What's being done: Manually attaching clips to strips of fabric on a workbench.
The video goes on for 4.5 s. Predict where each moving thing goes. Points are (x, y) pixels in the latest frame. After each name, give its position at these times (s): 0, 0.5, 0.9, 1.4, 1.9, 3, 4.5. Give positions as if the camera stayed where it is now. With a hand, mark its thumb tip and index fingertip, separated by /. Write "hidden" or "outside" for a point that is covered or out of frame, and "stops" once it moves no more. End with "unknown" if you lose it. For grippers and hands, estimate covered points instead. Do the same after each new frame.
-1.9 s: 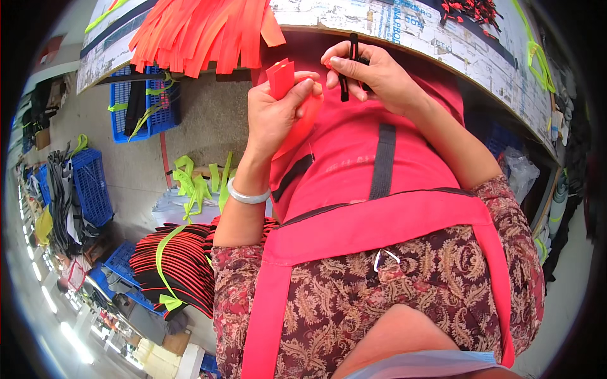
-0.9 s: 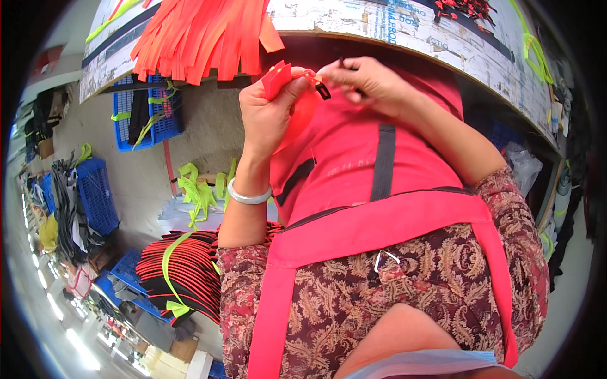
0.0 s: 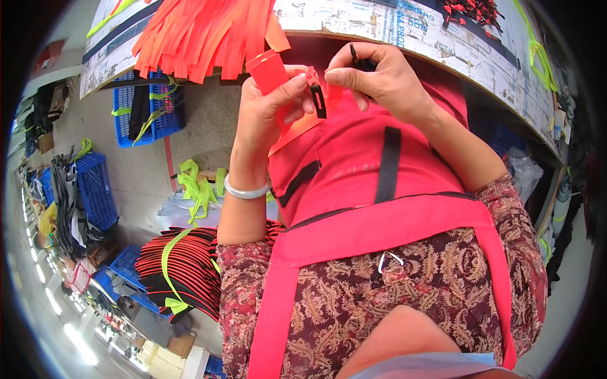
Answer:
bunch of orange fabric strips: (273, 81) (282, 87) (279, 84) (284, 88) (281, 81) (280, 88) (287, 95)
bunch of black clips: (362, 63) (358, 70) (354, 66) (351, 72) (352, 61) (350, 76) (349, 80)
black clip with red slider: (319, 99) (323, 110) (323, 106) (322, 114) (328, 102) (313, 115) (322, 125)
left hand: (300, 76)/(311, 73) (312, 86)/(317, 84) (309, 82)/(315, 77) (310, 90)/(316, 86) (310, 80)/(315, 78) (305, 89)/(312, 88) (313, 100)/(317, 97)
right hand: (332, 75)/(330, 78) (333, 88)/(336, 91) (329, 84)/(332, 85) (333, 97)/(335, 96) (328, 79)/(327, 81) (328, 95)/(331, 97) (334, 104)/(335, 104)

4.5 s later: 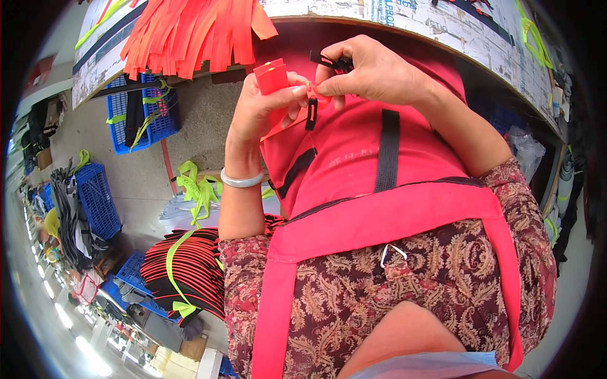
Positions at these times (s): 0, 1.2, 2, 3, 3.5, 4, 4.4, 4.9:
bunch of orange fabric strips: (273, 83) (255, 75) (262, 73) (289, 88) (294, 89) (297, 85) (295, 73) (345, 68)
bunch of black clips: (336, 63) (317, 50) (330, 39) (362, 66) (351, 75) (348, 66) (349, 55) (373, 22)
black clip with red slider: (312, 112) (270, 103) (307, 81) (312, 94) (320, 96) (323, 92) (331, 86) (352, 47)
left hand: (300, 86)/(304, 84) (261, 81)/(281, 78) (291, 67)/(299, 62) (312, 83)/(318, 77) (318, 82)/(324, 72) (315, 76)/(321, 68) (320, 70)/(322, 66) (347, 35)/(356, 32)
right hand: (322, 89)/(324, 89) (302, 78)/(303, 80) (311, 65)/(310, 65) (321, 73)/(314, 60) (321, 89)/(317, 73) (317, 75)/(314, 67) (324, 65)/(323, 59) (353, 24)/(359, 30)

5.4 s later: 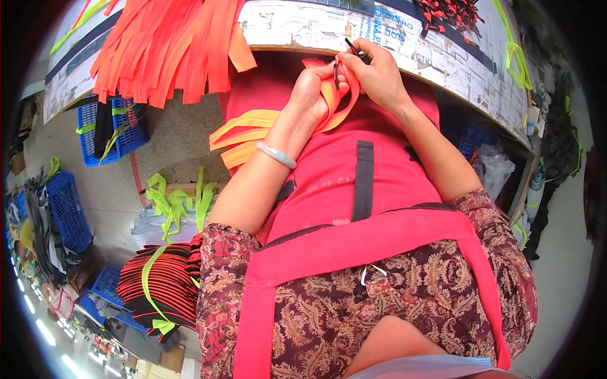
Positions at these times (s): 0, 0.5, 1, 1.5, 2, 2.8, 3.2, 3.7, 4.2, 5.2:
bunch of orange fabric strips: (329, 97) (331, 92) (288, 84) (285, 94) (283, 90) (273, 94) (274, 93) (269, 100) (278, 121) (205, 105)
bunch of black clips: (360, 55) (354, 43) (371, 75) (365, 91) (373, 97) (358, 94) (347, 100) (347, 104) (343, 97) (313, 108)
black clip with red slider: (337, 75) (328, 66) (322, 96) (333, 94) (324, 106) (316, 106) (316, 112) (316, 120) (316, 128) (286, 121)
orange fabric strip: (352, 95) (351, 87) (339, 107) (323, 114) (309, 119) (309, 124) (306, 127) (302, 130) (303, 130) (287, 115)
left hand: (331, 62)/(341, 62) (330, 56)/(339, 56) (323, 70)/(324, 66) (328, 85)/(325, 85) (322, 88)/(321, 82) (313, 90)/(316, 89) (320, 90)/(316, 91) (314, 98)/(311, 88) (321, 114)/(314, 111) (219, 63)/(222, 58)
right hand: (344, 56)/(345, 62) (337, 42)/(346, 47) (341, 80)/(340, 77) (337, 96)/(340, 84) (340, 100)/(337, 94) (326, 100)/(331, 94) (319, 111)/(331, 96) (320, 105)/(322, 101) (318, 103)/(319, 105) (296, 122)/(280, 110)

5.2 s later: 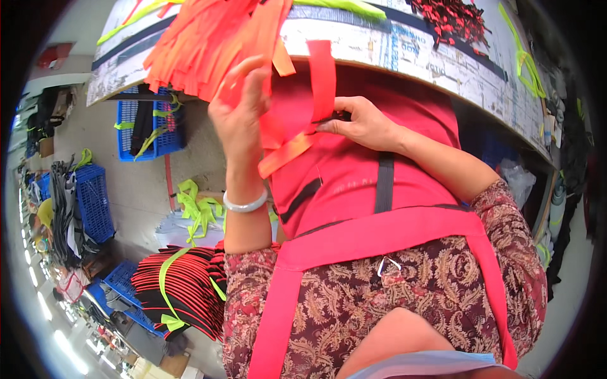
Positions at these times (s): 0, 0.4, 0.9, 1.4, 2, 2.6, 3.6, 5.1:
bunch of orange fabric strips: (249, 102) (226, 119) (293, 105) (302, 109) (296, 110) (294, 113) (298, 112) (298, 110)
bunch of black clips: (340, 116) outside (319, 90) (334, 85) (340, 101) (339, 104) (362, 88) (362, 95)
black clip with red slider: (316, 126) (265, 3) hidden hidden hidden hidden hidden hidden
orange fabric strip: (317, 121) (273, 20) hidden hidden hidden hidden hidden hidden
black clip with red slider: hidden hidden hidden hidden (316, 99) (325, 105) (346, 111) (336, 115)
left hand: (262, 69)/(264, 66) (247, 101)/(250, 96) (324, 115)/(319, 103) (315, 103)/(320, 100) (312, 103)/(315, 107) (312, 104)/(315, 101) (322, 108)/(327, 99) (323, 104)/(326, 97)
right hand: (324, 127)/(311, 117) outside/(281, 1) (307, 101)/(300, 94) (320, 99)/(323, 96) (323, 107)/(328, 106) (322, 112)/(323, 115) (336, 87)/(330, 95) (336, 104)/(330, 105)

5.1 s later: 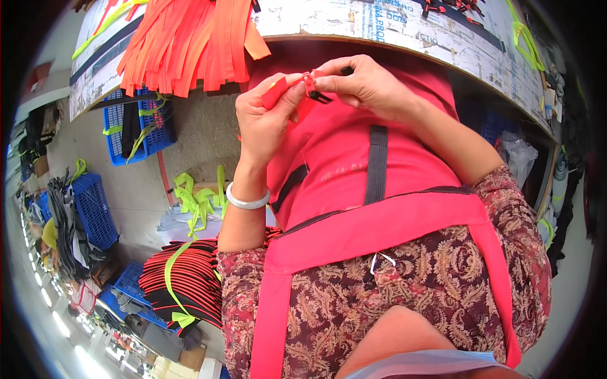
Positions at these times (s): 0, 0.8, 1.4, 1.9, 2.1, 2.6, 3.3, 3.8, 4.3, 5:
bunch of orange fabric strips: (276, 94) (264, 94) (268, 93) (282, 101) (282, 102) (285, 101) (290, 91) (343, 82) stops
bunch of black clips: (347, 71) (351, 74) (351, 76) (349, 86) (349, 89) (347, 93) (352, 80) (374, 40) (360, 37) (367, 40)
black clip with red slider: (319, 96) (310, 107) (316, 104) (315, 102) (314, 102) (318, 106) (323, 101) (352, 25) (333, 26) (331, 35)
left hand: (303, 85)/(306, 77) (290, 87)/(301, 84) (295, 87)/(306, 86) (306, 93)/(310, 88) (306, 95)/(309, 86) (309, 95)/(313, 85) (314, 96)/(319, 84) (345, 44)/(354, 46) (344, 43)/(351, 40) (345, 47)/(352, 46)
right hand: (318, 84)/(313, 85) (317, 88)/(318, 91) (317, 86)/(320, 88) (312, 97)/(310, 80) (312, 97)/(312, 82) (312, 96)/(314, 85) (320, 83)/(321, 78) (356, 37)/(361, 41) (348, 33)/(356, 36) (353, 39)/(357, 41)

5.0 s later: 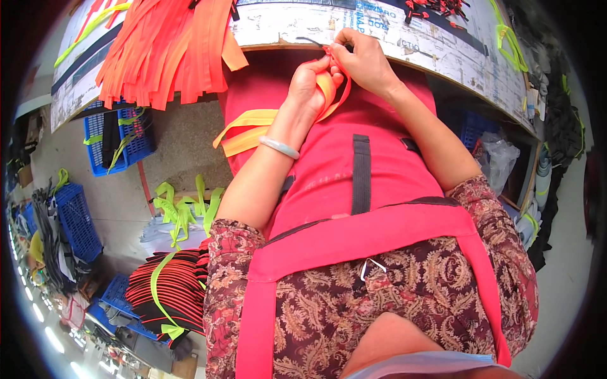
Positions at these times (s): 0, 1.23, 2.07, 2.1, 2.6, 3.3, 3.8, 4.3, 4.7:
bunch of orange fabric strips: (324, 89) (275, 84) (248, 94) (246, 94) (249, 103) (210, 105) (218, 106) (195, 135) (250, 106)
bunch of black clips: (348, 47) (357, 77) (331, 85) (331, 83) (321, 82) (286, 76) (292, 80) (286, 70) (282, 64)
black clip with red slider: (311, 42) (288, 55) (259, 103) (258, 104) (295, 105) (258, 103) (255, 107) (221, 3) hidden
orange fabric strip: (345, 89) (311, 97) (283, 99) (282, 100) (282, 114) (243, 102) (233, 46) (228, 6) hidden
left hand: (325, 54)/(332, 53) (307, 71)/(305, 73) (280, 83)/(277, 81) (277, 81)/(275, 80) (283, 92)/(279, 85) (238, 92)/(239, 89) (252, 89)/(246, 91) (213, 96)/(215, 96) (285, 104)/(280, 104)
right hand: (334, 46)/(338, 48) (320, 83)/(322, 72) (297, 94)/(295, 88) (298, 90)/(296, 85) (290, 81)/(290, 80) (257, 96)/(258, 88) (258, 103)/(264, 87) outside (262, 92)/(260, 89)

